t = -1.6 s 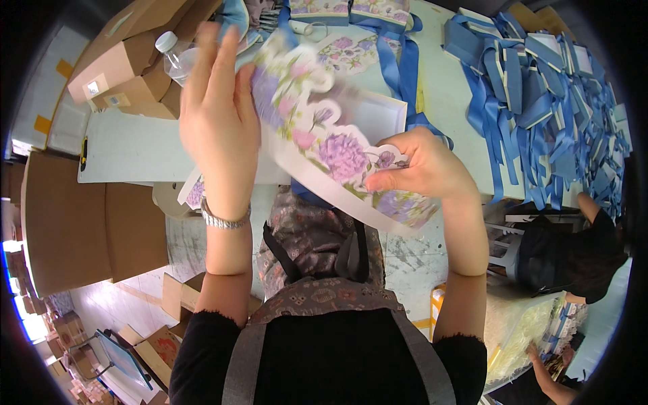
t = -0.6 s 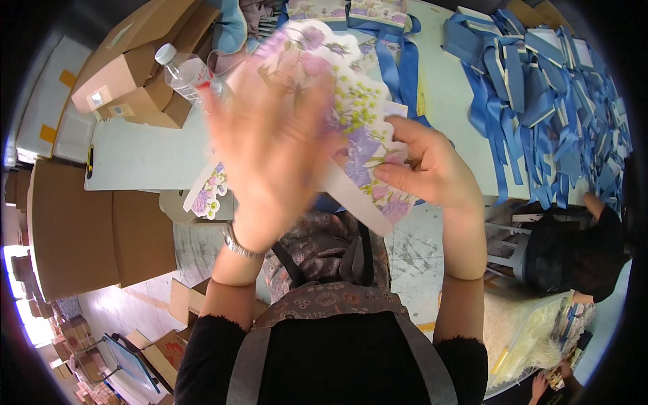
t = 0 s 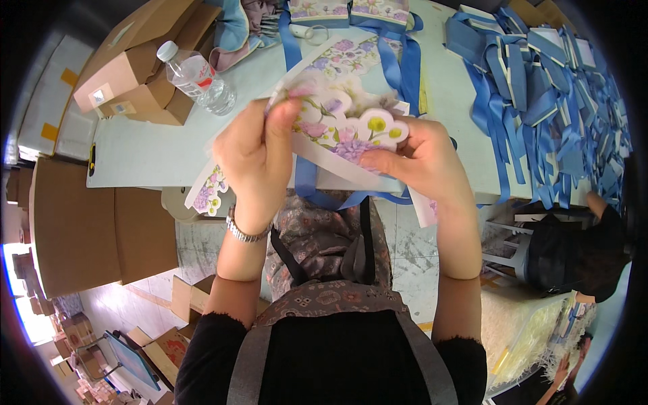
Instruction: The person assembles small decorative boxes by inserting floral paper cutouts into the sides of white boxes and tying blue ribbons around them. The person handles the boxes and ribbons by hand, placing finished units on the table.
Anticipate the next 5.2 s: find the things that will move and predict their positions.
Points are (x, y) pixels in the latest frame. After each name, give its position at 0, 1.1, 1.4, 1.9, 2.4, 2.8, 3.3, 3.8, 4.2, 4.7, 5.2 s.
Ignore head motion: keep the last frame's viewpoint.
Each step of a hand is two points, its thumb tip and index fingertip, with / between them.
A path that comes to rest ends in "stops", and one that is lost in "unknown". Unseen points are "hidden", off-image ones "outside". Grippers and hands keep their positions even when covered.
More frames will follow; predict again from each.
floral paper cutout strip: (339, 127) (360, 111) (352, 282) (378, 306) (376, 310) (394, 258) (360, 178) (364, 156) (375, 140) (395, 154) (397, 134)
white and blue box with ribbons: (401, 107) (401, 107) (401, 107) (401, 107) (401, 107) (401, 107) (401, 107) (401, 107) (401, 107) (351, 142) (354, 135)
left hand: (288, 99)/(287, 108) (235, 165)/(267, 127) (328, 132)/(365, 61) (286, 171)/(266, 124) (209, 292)/(217, 230) (331, 104)/(341, 79) (340, 80)/(338, 80) (334, 95)/(327, 100) (336, 85)/(333, 86) (327, 108)/(322, 98) (335, 120)/(329, 112)
right hand: (364, 152)/(361, 134) (383, 161)/(378, 148) (403, 220)/(402, 225) (529, 243)/(528, 224) (548, 319)/(540, 324) (565, 261)/(560, 246) (434, 198)/(443, 146) (436, 127)/(432, 126) (429, 123)/(428, 123) (409, 146)/(389, 131) (393, 90)/(409, 80)

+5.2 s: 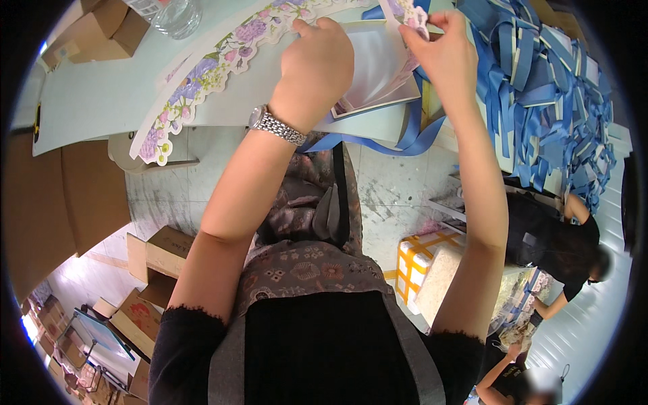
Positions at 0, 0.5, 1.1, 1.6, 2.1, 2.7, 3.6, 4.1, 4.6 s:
floral paper cutout strip: (400, 79) (400, 105) (423, 108) (423, 119) (415, 127) (416, 141) (424, 141) (432, 116) (508, 18)
white and blue box with ribbons: (375, 69) (373, 91) (378, 95) (375, 105) (367, 108) (372, 122) (375, 118) (385, 104) (463, 5)
left hand: (325, 50)/(319, 41) (333, 51)/(321, 27) (339, 54)/(331, 35) (336, 50)/(325, 18) (337, 64)/(335, 29) (336, 78)/(339, 37) (345, 84)/(345, 62) (338, 84)/(333, 53) outside
right hand: (406, 31)/(426, 25) (419, 108)/(428, 108) (416, 54)/(432, 48) (428, 74)/(437, 75) (422, 88)/(426, 75) (390, 55)/(378, 51) (358, 62)/(368, 54) (411, 47)/(422, 21) (486, 44)/(483, 38)

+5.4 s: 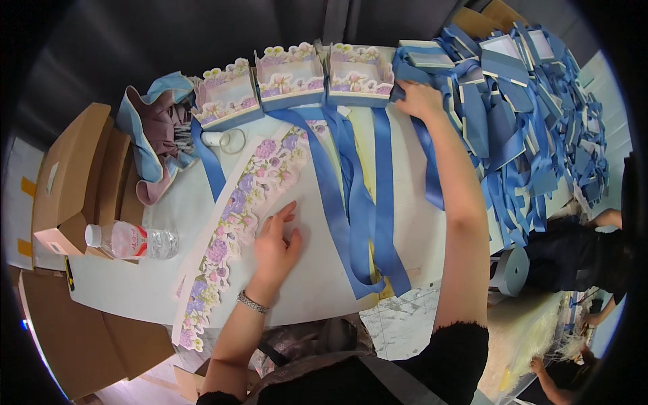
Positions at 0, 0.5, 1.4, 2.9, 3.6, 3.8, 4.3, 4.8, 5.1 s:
floral paper cutout strip: (231, 218) (231, 218) (231, 218) (231, 218) (226, 212) (225, 205) (276, 217) (284, 263) (332, 293)
white and blue box with ribbons: (415, 73) (445, 55) (286, 348) (281, 327) (315, 267) (316, 266) (325, 313) stops
left hand: (295, 231)/(293, 204) (292, 230)/(296, 214) (266, 320)/(257, 282) (227, 312)/(214, 291) (236, 228)/(206, 210) (227, 220)/(203, 201) (231, 300)/(233, 297) (285, 354)/(170, 369) (303, 366)/(279, 340)
right hand: (394, 103)/(397, 78) (446, 57)/(465, 51) (344, 358)/(328, 320) (442, 266)/(438, 255) (324, 302)/(324, 281) (324, 301)/(325, 281) (299, 334)/(302, 270) (322, 364)/(311, 347) (320, 367)/(314, 344)

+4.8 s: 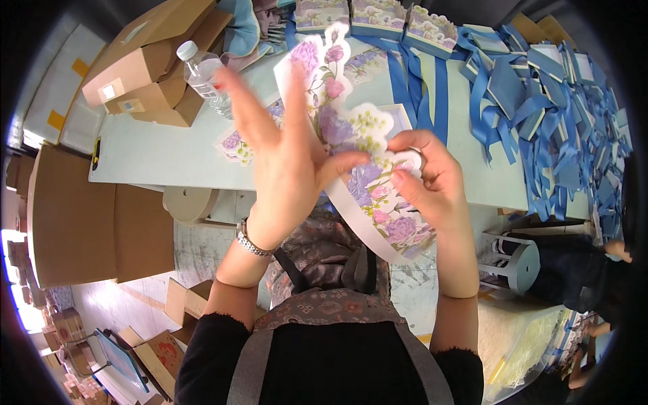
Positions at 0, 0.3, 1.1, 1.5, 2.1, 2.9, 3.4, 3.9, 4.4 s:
floral paper cutout strip: (349, 137) (385, 182) (360, 157) (369, 149) (359, 130) (364, 117) (367, 112) (426, 128) (328, 217)
white and blue box with ribbons: (395, 122) (395, 122) (395, 122) (395, 122) (395, 122) (395, 122) (395, 122) (371, 144) (354, 154)
left hand: (363, 157)/(278, 72) (375, 180)/(358, 146) (350, 128)/(331, 75) (351, 140)/(334, 134) (346, 88)/(341, 54) (348, 102)/(335, 72) (361, 171)/(369, 144) (377, 207)/(377, 176) (328, 100)/(320, 98)
right hand: (397, 174)/(393, 149) (395, 177)/(396, 146) (385, 200)/(379, 179) (371, 176)/(373, 153) (378, 177)/(373, 168) (376, 147)/(369, 136) (396, 139)/(374, 133) (462, 199)/(461, 190) (445, 256)/(443, 246)

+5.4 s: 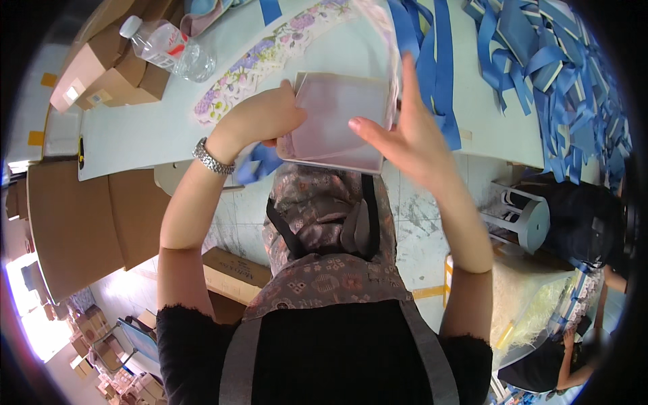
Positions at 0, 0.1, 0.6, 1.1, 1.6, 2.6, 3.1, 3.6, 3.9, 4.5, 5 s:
floral paper cutout strip: (385, 132) (382, 99) (377, 134) (371, 114) (390, 121) (415, 155) (408, 161) (410, 166) (396, 171) (426, 160) (430, 162)
white and blue box with ribbons: (336, 122) (336, 122) (332, 135) (344, 135) (355, 134) (375, 149) (369, 153) (370, 159) (359, 161) (383, 149) (382, 140)
left hand: (293, 120)/(287, 109) (296, 118)/(282, 103) (302, 116)/(286, 111) (305, 119)/(301, 135) (325, 125)/(315, 120) (333, 121)/(326, 116) (341, 128)/(330, 112) (346, 135)/(340, 122) (335, 161)/(331, 119) (353, 189)/(344, 125) (350, 180)/(341, 118)
right hand: (379, 120)/(409, 66) (386, 117)/(387, 72) (387, 138)/(395, 140) (397, 127)/(414, 137) (375, 110)/(382, 65) (418, 105)/(427, 92) (365, 88)/(347, 70) (376, 91)/(360, 87) (377, 97)/(351, 73) (420, 107)/(429, 102) (418, 101)/(423, 96)

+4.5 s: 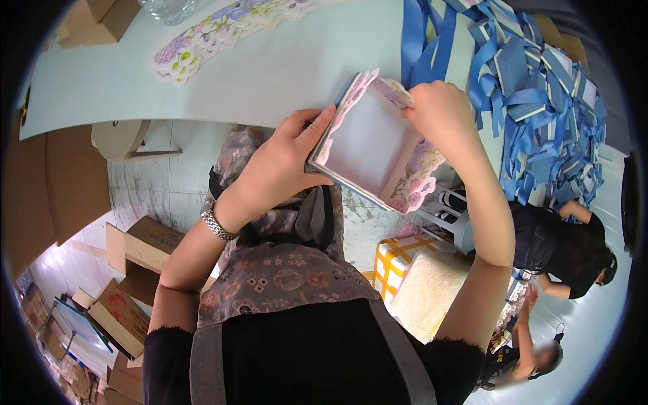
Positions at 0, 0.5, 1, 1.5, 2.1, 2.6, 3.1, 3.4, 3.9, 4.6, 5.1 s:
floral paper cutout strip: (417, 167) (415, 168) (421, 119) hidden hidden hidden hidden hidden hidden hidden hidden
white and blue box with ribbons: (370, 144) (367, 133) (365, 106) outside outside stops
white and blue box with ribbons: (511, 69) (511, 69) (511, 69) (511, 69) (511, 69) (511, 69) (511, 69) (512, 69) (530, 70) (335, 71) (338, 71)
floral paper cutout strip: (233, 20) (233, 20) (233, 20) (233, 20) (233, 20) (233, 20) (233, 20) (233, 20) (233, 20) (233, 20) (280, 2)
left hand: (323, 178)/(334, 108) (320, 167)/(329, 100) (321, 164)/(312, 90) outside (300, 27)/outside outside unknown
right hand: (410, 109)/(420, 107) (409, 102)/(415, 99) (413, 162)/(422, 123) outside outside (321, 3)/outside unknown

